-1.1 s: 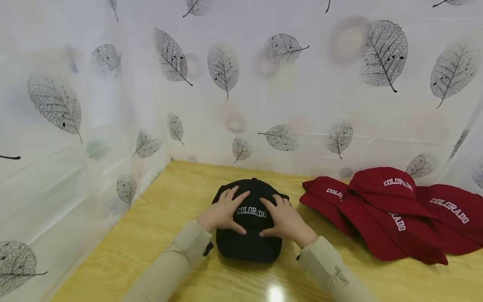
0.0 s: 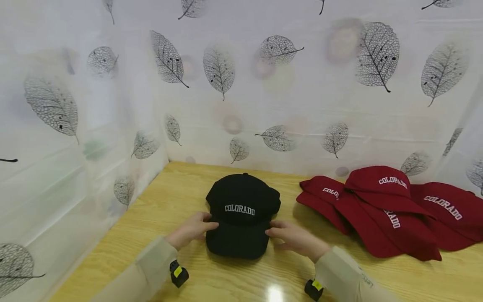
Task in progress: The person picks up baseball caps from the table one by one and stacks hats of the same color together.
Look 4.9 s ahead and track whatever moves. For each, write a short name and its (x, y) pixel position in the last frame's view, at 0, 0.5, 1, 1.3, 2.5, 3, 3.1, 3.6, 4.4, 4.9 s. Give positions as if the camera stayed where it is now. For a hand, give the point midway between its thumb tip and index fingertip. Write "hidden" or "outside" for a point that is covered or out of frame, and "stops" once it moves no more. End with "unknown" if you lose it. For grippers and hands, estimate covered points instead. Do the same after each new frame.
stack of black Colorado caps: (241, 214) (225, 208) (223, 208) stops
red Colorado cap: (324, 198) (324, 198) (324, 198) (324, 198) (324, 198) (324, 198) (322, 194) (323, 193) (330, 178) (333, 181)
left hand: (213, 222) (200, 217) (199, 218) (208, 210) (271, 205) (271, 209) stops
right hand: (268, 229) (251, 221) (250, 220) (256, 215) (305, 214) (325, 210) (325, 214) (333, 213) (373, 194) (377, 194)

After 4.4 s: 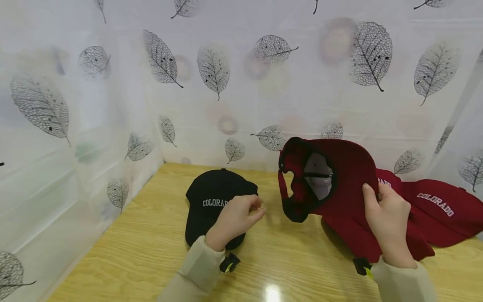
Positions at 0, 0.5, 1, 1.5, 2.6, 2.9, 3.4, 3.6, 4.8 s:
red Colorado cap: (326, 177) (330, 180) (307, 196) (289, 210) (290, 230) (291, 230) (291, 230) (290, 231) (292, 240)
left hand: (265, 209) (265, 209) (262, 210) (263, 212) (270, 232) (265, 209) (263, 208) (258, 207) (267, 195)
right hand: (369, 192) (372, 192) (338, 196) (298, 222) (305, 235) (313, 206) (313, 199) (314, 199) (318, 200)

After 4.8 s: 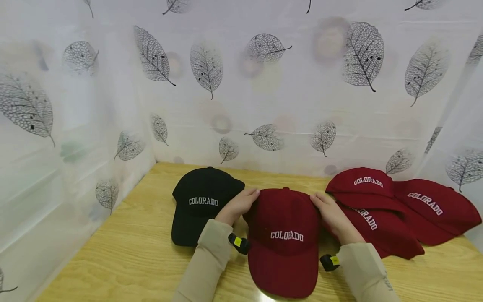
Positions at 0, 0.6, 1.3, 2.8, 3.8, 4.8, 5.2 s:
red Colorado cap: (285, 240) (284, 236) (280, 236) (277, 229) (280, 223) stops
left hand: (261, 195) (257, 192) (250, 198) (255, 221) (257, 238) stops
right hand: (311, 200) (314, 194) (311, 201) (303, 210) (295, 245) (304, 224) (327, 209)

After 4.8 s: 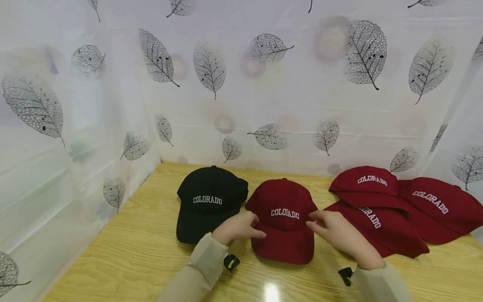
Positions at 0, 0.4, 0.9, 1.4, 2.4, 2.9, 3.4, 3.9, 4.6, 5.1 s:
red Colorado cap: (368, 186) (368, 186) (368, 186) (366, 186) (371, 175) (355, 167) (311, 166) (286, 169) (271, 175) (282, 176)
left hand: (260, 236) (261, 235) (261, 235) (260, 235) (262, 234) (267, 224) (258, 175) (252, 168) stops
right hand: (307, 222) (330, 208) (373, 209) (385, 208) (399, 196) (397, 190) (356, 196) (331, 200) (305, 208) (328, 178)

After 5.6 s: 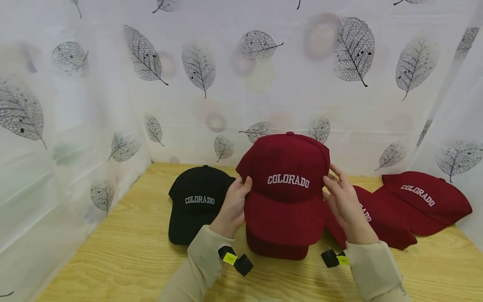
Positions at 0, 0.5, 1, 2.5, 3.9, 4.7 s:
red Colorado cap: (287, 187) (286, 187) (282, 195) (279, 212) stops
left hand: (253, 173) (250, 174) (252, 187) (258, 208) (256, 215) (254, 215)
right hand: (326, 169) (329, 171) (311, 191) (302, 205) (298, 214) (298, 214)

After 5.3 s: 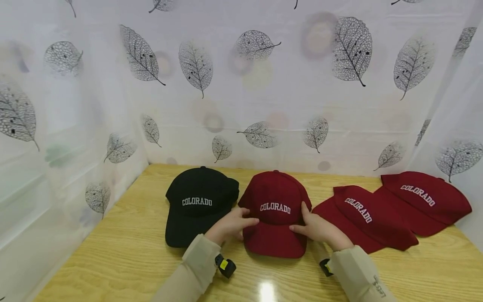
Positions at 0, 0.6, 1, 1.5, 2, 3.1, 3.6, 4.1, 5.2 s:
left hand: (253, 217) (253, 214) (253, 213) (253, 213) (253, 213) (254, 213) (254, 213) (254, 213) (270, 191)
right hand: (297, 215) (297, 215) (302, 213) (323, 208) (352, 206) unknown

